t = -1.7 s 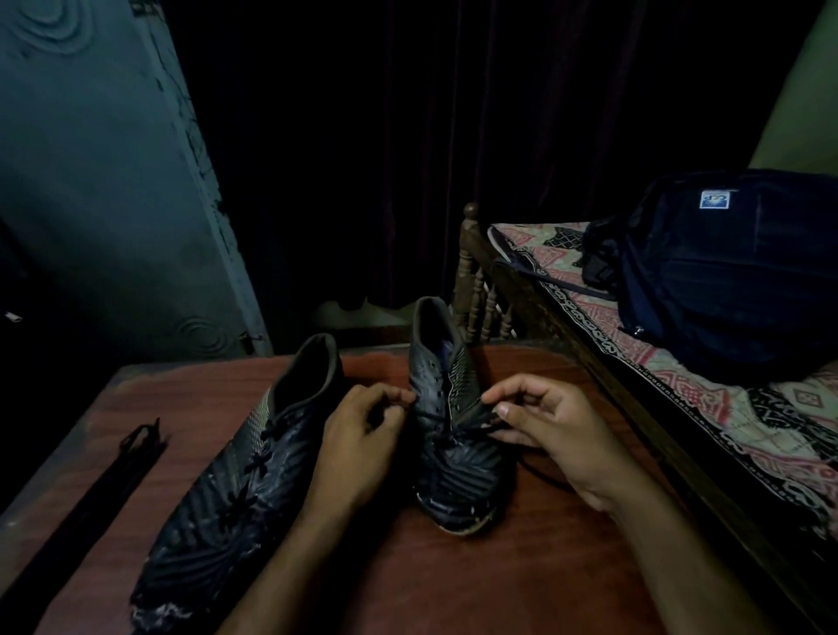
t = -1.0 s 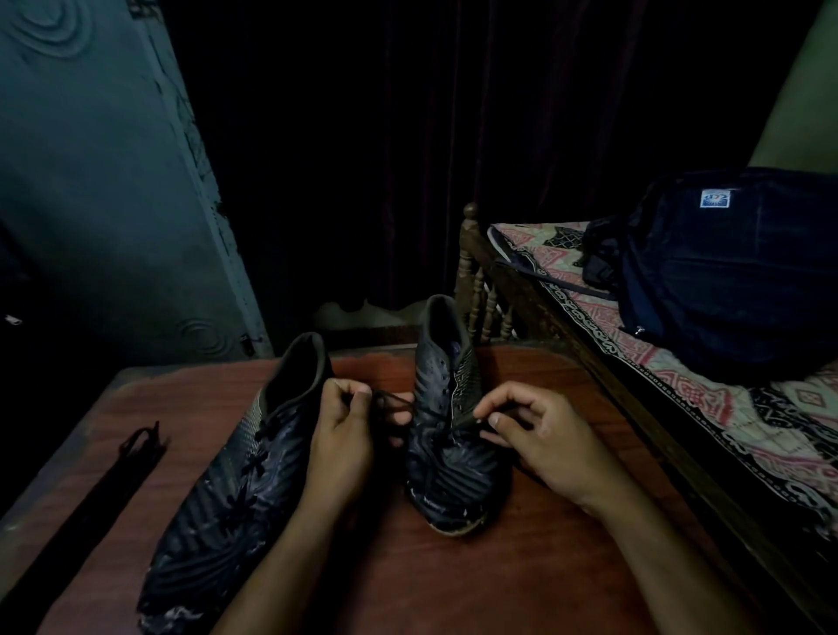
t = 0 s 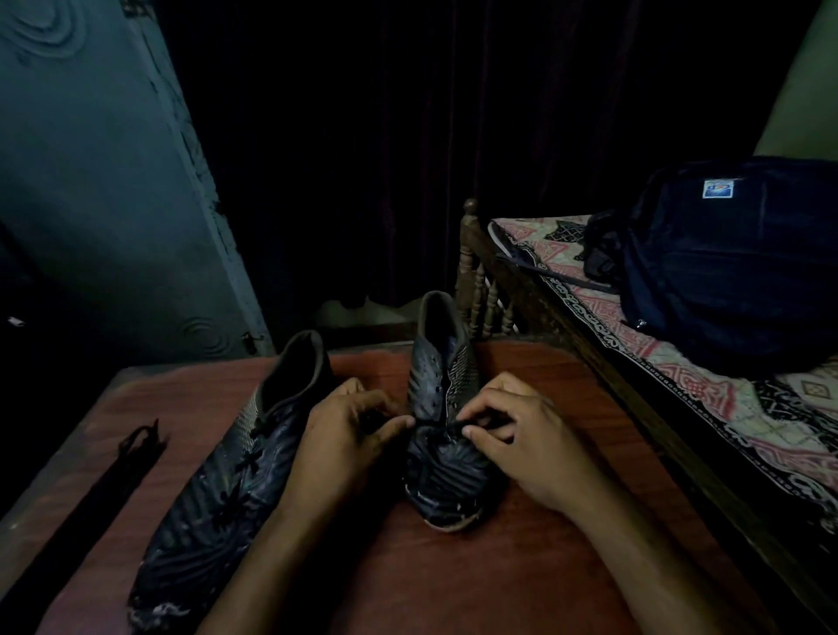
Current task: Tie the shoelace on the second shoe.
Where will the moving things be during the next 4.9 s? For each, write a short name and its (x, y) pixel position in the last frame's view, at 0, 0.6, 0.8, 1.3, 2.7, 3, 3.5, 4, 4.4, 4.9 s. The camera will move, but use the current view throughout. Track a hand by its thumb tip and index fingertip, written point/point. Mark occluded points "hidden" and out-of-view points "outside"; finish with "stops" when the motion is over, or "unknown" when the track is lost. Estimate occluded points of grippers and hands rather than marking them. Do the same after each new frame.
black striped sports shoe: (446, 426) (444, 426) (445, 421) (451, 438) (441, 504) (438, 498) (464, 445) (454, 431) (461, 432) (440, 437)
black shoelace: (440, 424) (444, 425) (427, 411) (422, 405) (435, 491) (433, 483) (417, 467) (464, 493) (462, 489) (433, 473)
left hand: (413, 419)/(408, 430) (382, 387)/(391, 389) (385, 384)/(398, 379) (402, 385)/(410, 380) (400, 391)/(410, 360) (398, 412)/(422, 381) (500, 554)/(491, 507) (477, 511)/(469, 494) (471, 511)/(449, 492) (426, 485)/(430, 515)
right hand: (463, 427)/(458, 423) (466, 422)/(460, 414) (451, 425)/(453, 382) (447, 428)/(449, 344) (432, 425)/(430, 426) (430, 418)/(424, 411) (474, 489)/(485, 477) (470, 494)/(466, 493) (469, 490)/(462, 500) (443, 470)/(440, 460)

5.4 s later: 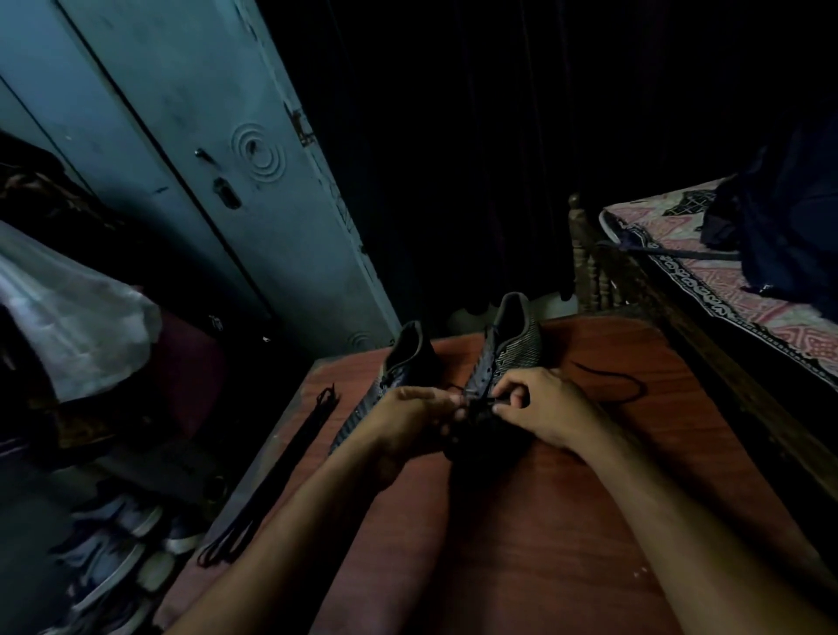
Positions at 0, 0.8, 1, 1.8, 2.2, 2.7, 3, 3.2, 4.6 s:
black shoelace: (477, 403) (451, 391) (443, 387) (444, 379) (446, 384) (482, 359) (492, 369) (503, 381) (481, 390)
left hand: (460, 403)/(468, 409) (400, 353)/(413, 369) (424, 355)/(423, 381) (441, 359)/(431, 390) (456, 369)/(439, 395) (438, 376)/(431, 402) (443, 394)/(455, 385) (460, 402)/(466, 386) (458, 382)/(458, 374)
right hand: (493, 408)/(495, 400) (492, 407)/(493, 399) (450, 388)/(460, 363) (467, 363)/(459, 359) (456, 366)/(446, 369) (547, 318)/(533, 336) (568, 318)/(552, 331) (571, 320)/(561, 335) (491, 386)/(496, 380)

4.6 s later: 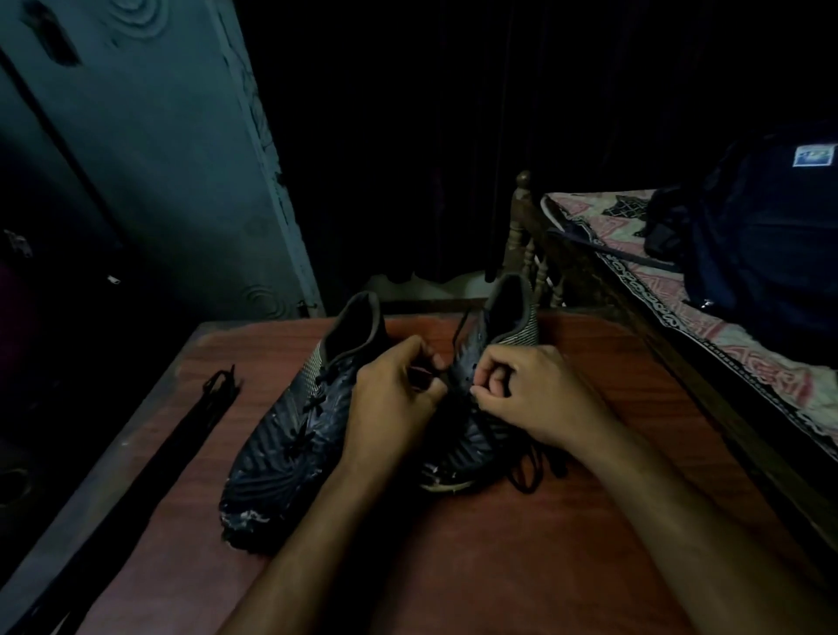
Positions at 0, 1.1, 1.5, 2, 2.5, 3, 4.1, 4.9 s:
black shoelace: (465, 399) (463, 399) (459, 397) (460, 396) (487, 379) (522, 397) (543, 398) (537, 381)
left hand: (433, 386)/(439, 378) (451, 395)/(452, 355) (451, 388)/(452, 352) (451, 394)/(453, 360) (433, 406)/(454, 361) (441, 408)/(456, 370) (457, 408)/(462, 371) (447, 409)/(461, 367)
right hand: (474, 393)/(485, 389) (467, 392)/(468, 392) (461, 392)/(466, 392) (464, 391)/(474, 398) (509, 368)/(525, 365) (535, 353)/(541, 361) (588, 325)/(596, 341) (545, 381)/(554, 402)

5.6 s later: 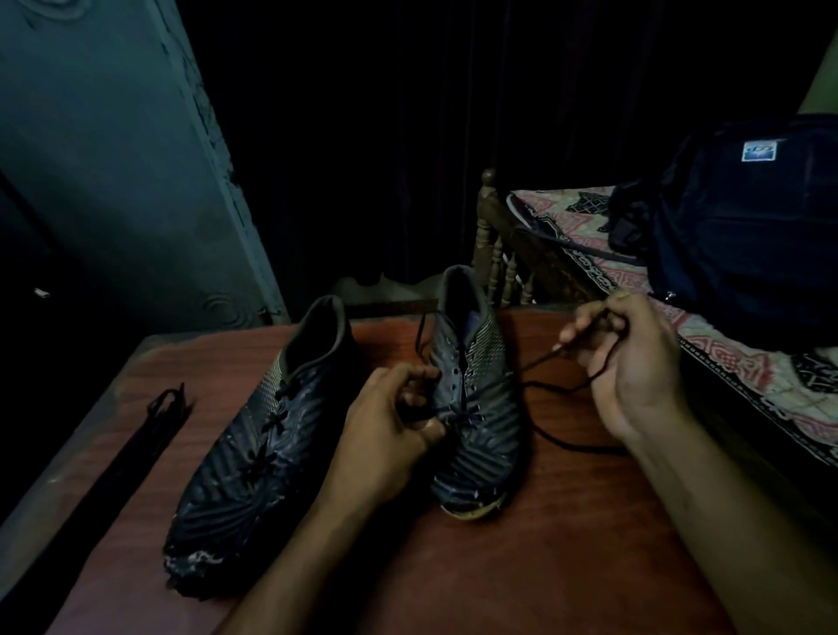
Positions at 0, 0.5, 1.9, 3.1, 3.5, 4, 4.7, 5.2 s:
black striped sports shoe: (473, 401) (473, 399) (469, 410) (469, 410) (469, 407) (480, 413) stops
black shoelace: (543, 367) (463, 407) (487, 353) (470, 389) (458, 384) (473, 393) (469, 392) (467, 388)
left hand: (437, 425)/(438, 376) (451, 415)/(418, 320) (469, 386)/(441, 450) (433, 376)/(436, 384) (445, 379)/(444, 371) (438, 402)/(453, 318) (449, 415)/(452, 319) (461, 403)/(443, 371)
right hand: (601, 299)/(603, 322) (469, 382)/(481, 368) (546, 315)/(508, 329) (501, 345)/(541, 348) (470, 374)/(455, 358) (477, 373)/(486, 371) (472, 379)/(467, 383) (474, 384)/(470, 387)

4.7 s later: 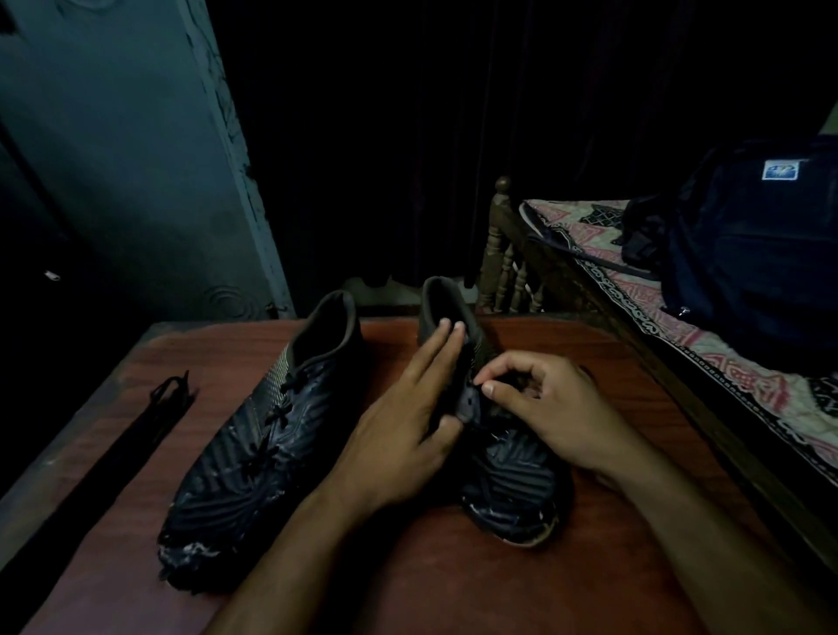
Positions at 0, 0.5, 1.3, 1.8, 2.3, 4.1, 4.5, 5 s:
black shoelace: (479, 398) (477, 394) (480, 405) (478, 400) (461, 393) (449, 394) (467, 413) (465, 400)
left hand: (458, 420)/(466, 322) (471, 409)/(455, 375) (468, 411)/(461, 352) (471, 405)/(470, 397) (459, 394)/(452, 398) (409, 350)/(409, 381) (472, 413)/(459, 384) (437, 379)/(436, 391)
right hand: (482, 385)/(478, 388) (485, 391)/(481, 393) (475, 396)/(470, 399) (479, 398)/(469, 375) (464, 399)/(457, 396) (468, 397)/(460, 391) (494, 428)/(501, 410) (500, 375)/(504, 382)

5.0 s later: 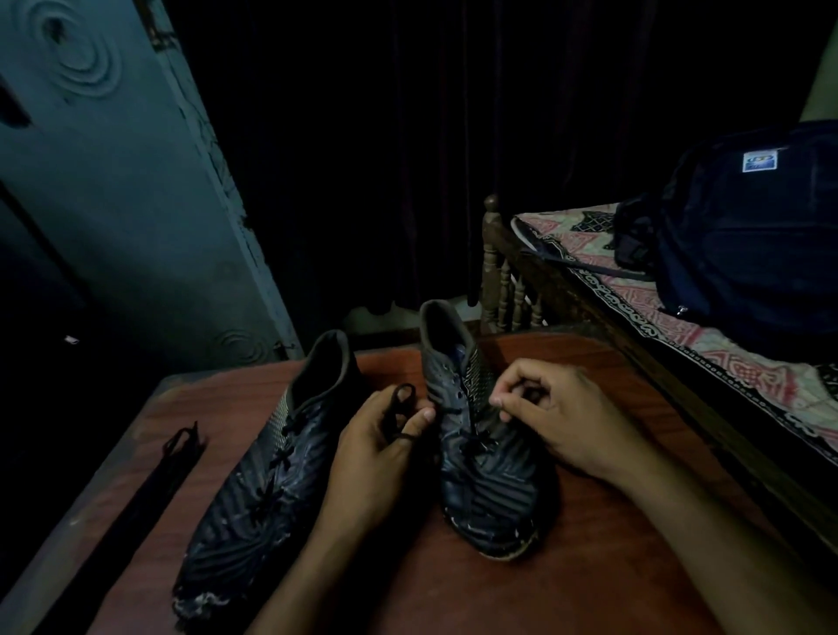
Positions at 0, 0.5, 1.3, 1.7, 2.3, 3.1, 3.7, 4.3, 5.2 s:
black shoelace: (458, 426) (472, 424) (491, 436) (497, 401) (481, 407) (462, 385) (484, 393) (483, 396) (472, 415)
left hand: (430, 407)/(429, 420) (420, 536)/(445, 389) (518, 391)/(528, 383) (492, 405)/(497, 393) (397, 436)/(410, 442) (361, 386)/(369, 391) (468, 398)/(471, 375) (495, 416)/(498, 400) (462, 405)/(466, 411)
right hand: (491, 398)/(495, 404) (511, 355)/(504, 359) (542, 334)/(526, 334) (566, 326)/(553, 327) (570, 323)/(562, 325) (539, 339)/(534, 350) (509, 351)/(499, 357) (480, 372)/(479, 376) (496, 408)/(476, 366)

